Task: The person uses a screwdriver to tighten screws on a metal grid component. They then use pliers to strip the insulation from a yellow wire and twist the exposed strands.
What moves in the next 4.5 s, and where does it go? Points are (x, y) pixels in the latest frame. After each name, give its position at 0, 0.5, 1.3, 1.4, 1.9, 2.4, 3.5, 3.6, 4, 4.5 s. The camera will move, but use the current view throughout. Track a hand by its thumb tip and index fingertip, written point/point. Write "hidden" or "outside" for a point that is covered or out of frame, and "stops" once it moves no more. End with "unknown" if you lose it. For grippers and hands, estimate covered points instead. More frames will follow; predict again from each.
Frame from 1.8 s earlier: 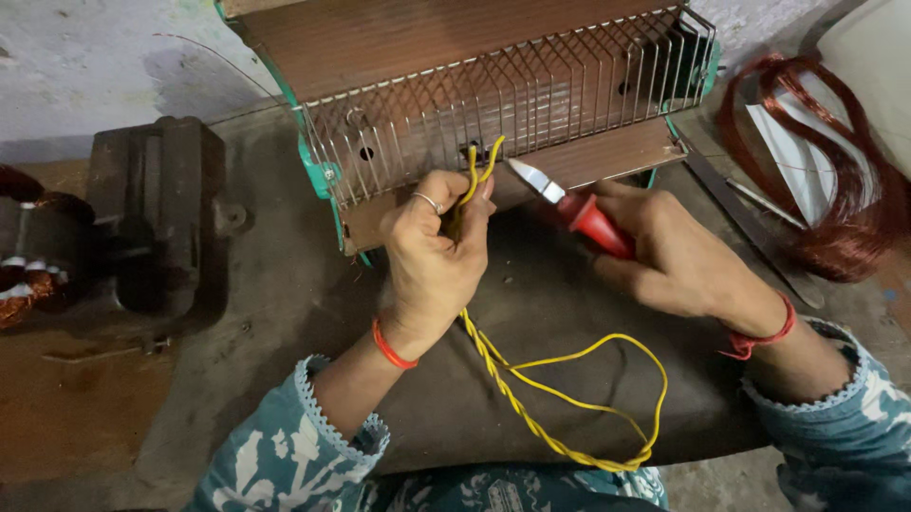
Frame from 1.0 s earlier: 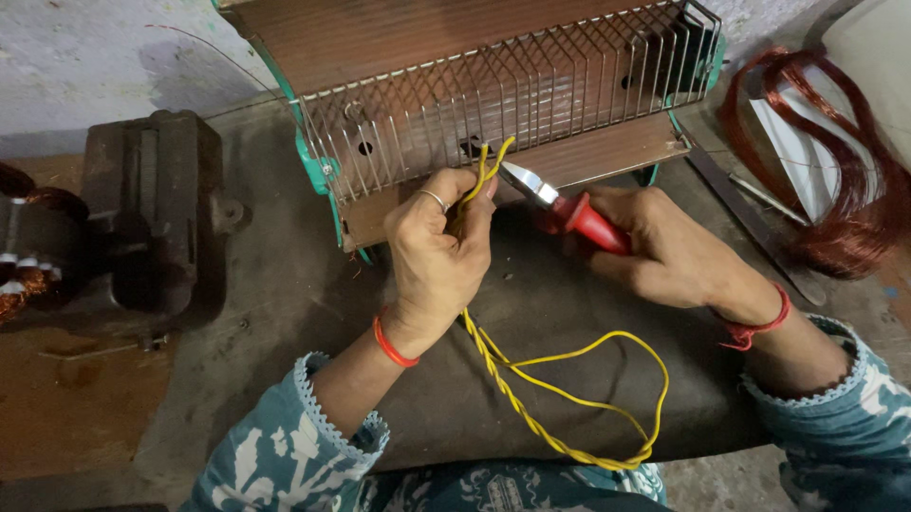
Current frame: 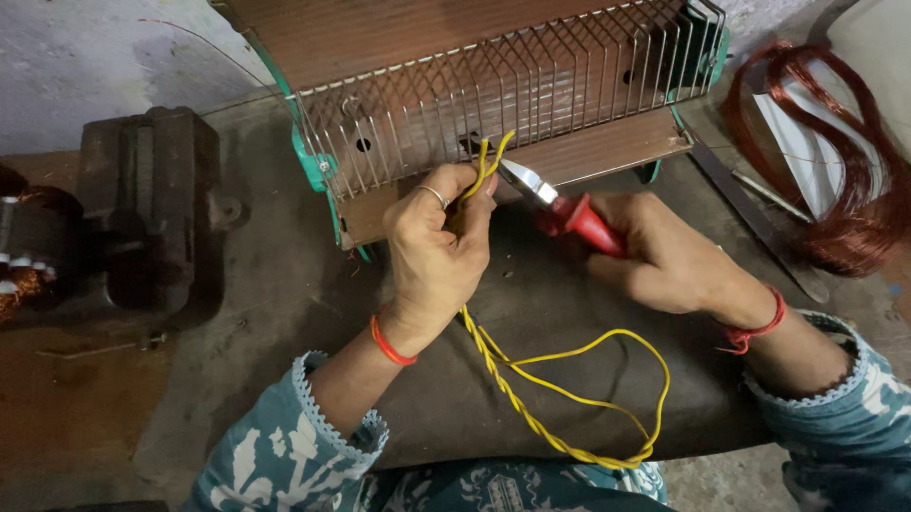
left hand: (486, 181)/(481, 183) (479, 174)/(481, 174) (489, 173)/(484, 203) (485, 171)/(480, 201) (480, 171)/(485, 180) (477, 169)/(486, 179) (488, 175)/(498, 174) (487, 174)/(498, 173) (474, 168)/(482, 168) (481, 172)/(487, 177)
right hand: (598, 270)/(556, 236) (581, 259)/(572, 208) (556, 255)/(564, 224) (570, 250)/(567, 201) (587, 259)/(587, 203) (589, 260)/(570, 229) (587, 261)/(564, 233) (589, 261)/(569, 237) (579, 275)/(539, 221) (557, 243)/(589, 188)

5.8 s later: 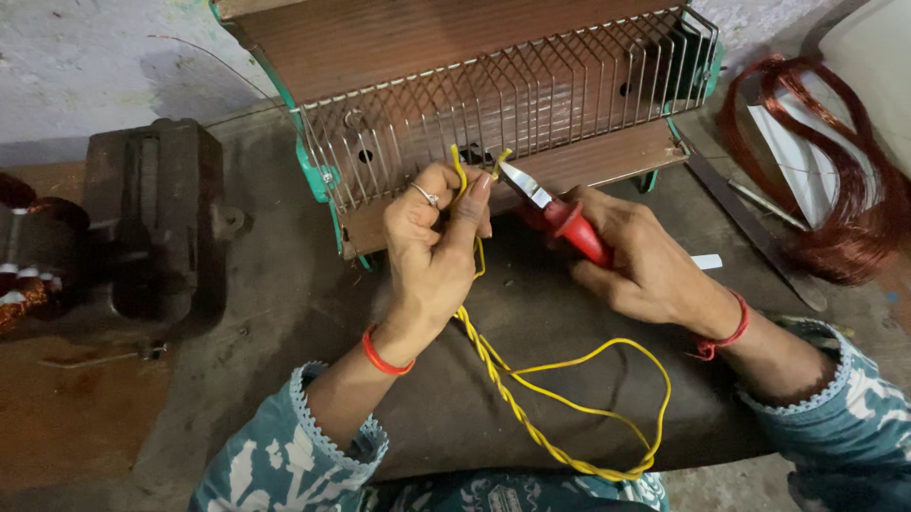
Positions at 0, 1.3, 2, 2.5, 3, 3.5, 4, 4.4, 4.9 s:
right hand: (584, 274)/(563, 236) (568, 266)/(569, 201) (558, 249)/(564, 198) (581, 268)/(562, 232) (579, 270)/(561, 244) (583, 264)/(566, 233) (580, 270)/(563, 238) stops

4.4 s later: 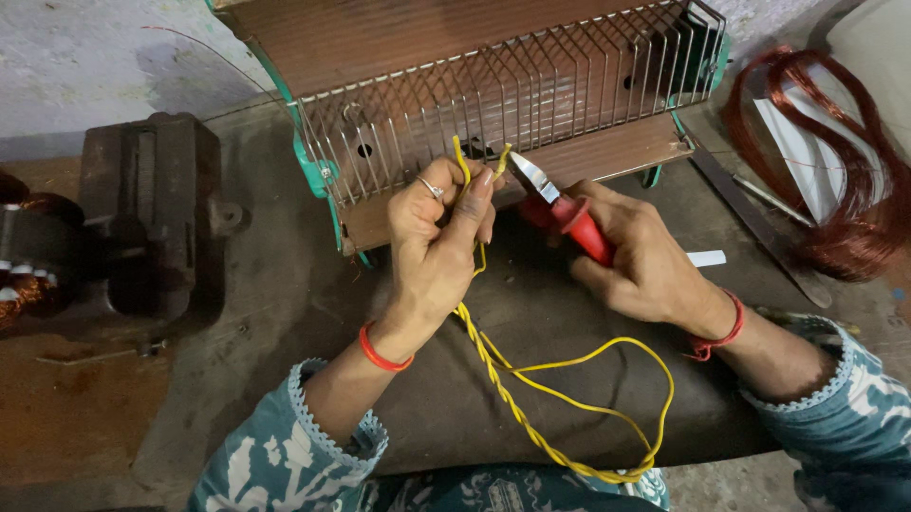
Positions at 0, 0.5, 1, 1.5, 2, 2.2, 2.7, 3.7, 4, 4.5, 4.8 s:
right hand: (583, 266)/(564, 234) (581, 266)/(563, 234) (584, 265)/(566, 232) (580, 264)/(576, 201) (563, 264)/(542, 208) (570, 267)/(555, 223) (579, 272)/(566, 234) stops

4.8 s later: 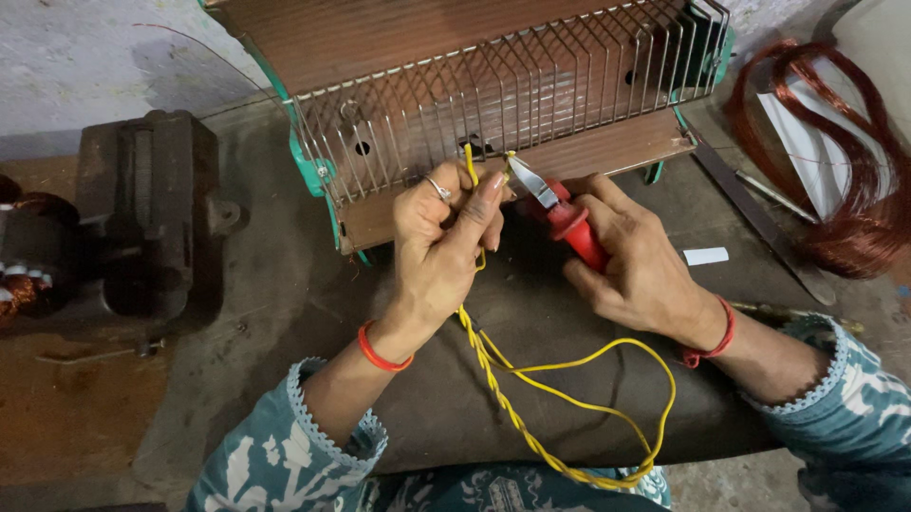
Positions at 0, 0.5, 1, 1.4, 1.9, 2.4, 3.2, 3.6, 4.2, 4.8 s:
left hand: (495, 185)/(502, 199) (496, 184)/(502, 200) (500, 180)/(504, 190) (495, 178)/(502, 179) (486, 173)/(494, 182) stops
right hand: (576, 265)/(564, 228) (576, 262)/(567, 225) (586, 267)/(567, 231) (585, 265)/(569, 228) (575, 266)/(559, 228) (572, 265)/(561, 234) (570, 263)/(562, 227) (572, 263)/(565, 227) (580, 257)/(569, 222) (548, 256)/(577, 170)

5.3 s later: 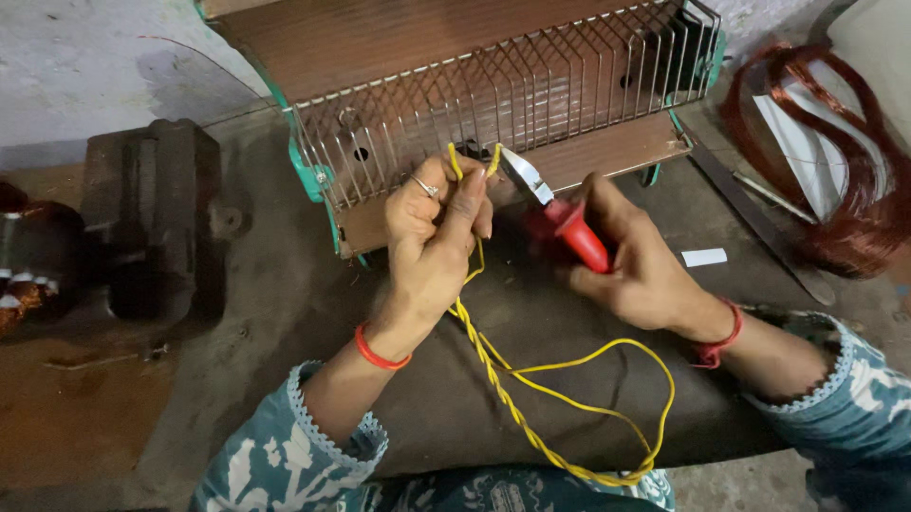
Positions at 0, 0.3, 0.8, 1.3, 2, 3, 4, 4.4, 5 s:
right hand: (566, 272)/(559, 225) (574, 280)/(559, 247) (567, 275)/(553, 231) (565, 270)/(554, 229) (563, 268)/(553, 230) (562, 269)/(554, 229) (563, 271)/(557, 231) (568, 269)/(565, 220) (555, 244)/(587, 188)

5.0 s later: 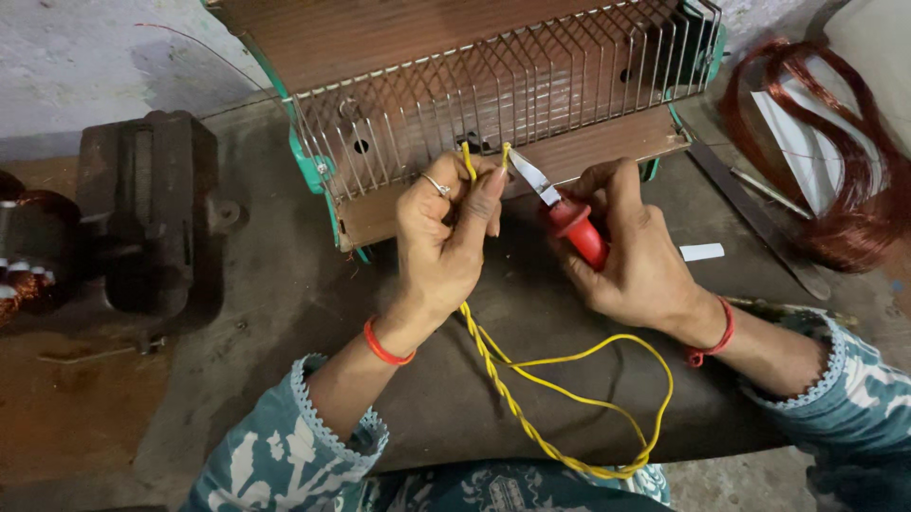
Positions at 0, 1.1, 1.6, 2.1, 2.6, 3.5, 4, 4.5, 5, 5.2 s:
red-handled pliers: (569, 220) (574, 279) (576, 290) stops
left hand: (497, 179)/(505, 180) (503, 172)/(513, 184) (514, 181)/(523, 204) (526, 194)/(529, 216) (534, 208)/(539, 213) (527, 202)/(528, 222) (541, 228)/(526, 238) (546, 248)/(533, 255) (552, 249)/(536, 247) (546, 239)/(534, 240)
right hand: (559, 243)/(592, 186) (569, 235)/(584, 200) (553, 174)/(550, 146) (552, 190)/(564, 194) (572, 173)/(569, 203) (565, 203)/(549, 186) (554, 214)/(556, 190) (561, 204)/(574, 196) (565, 223)/(568, 199) (571, 217)/(581, 212)

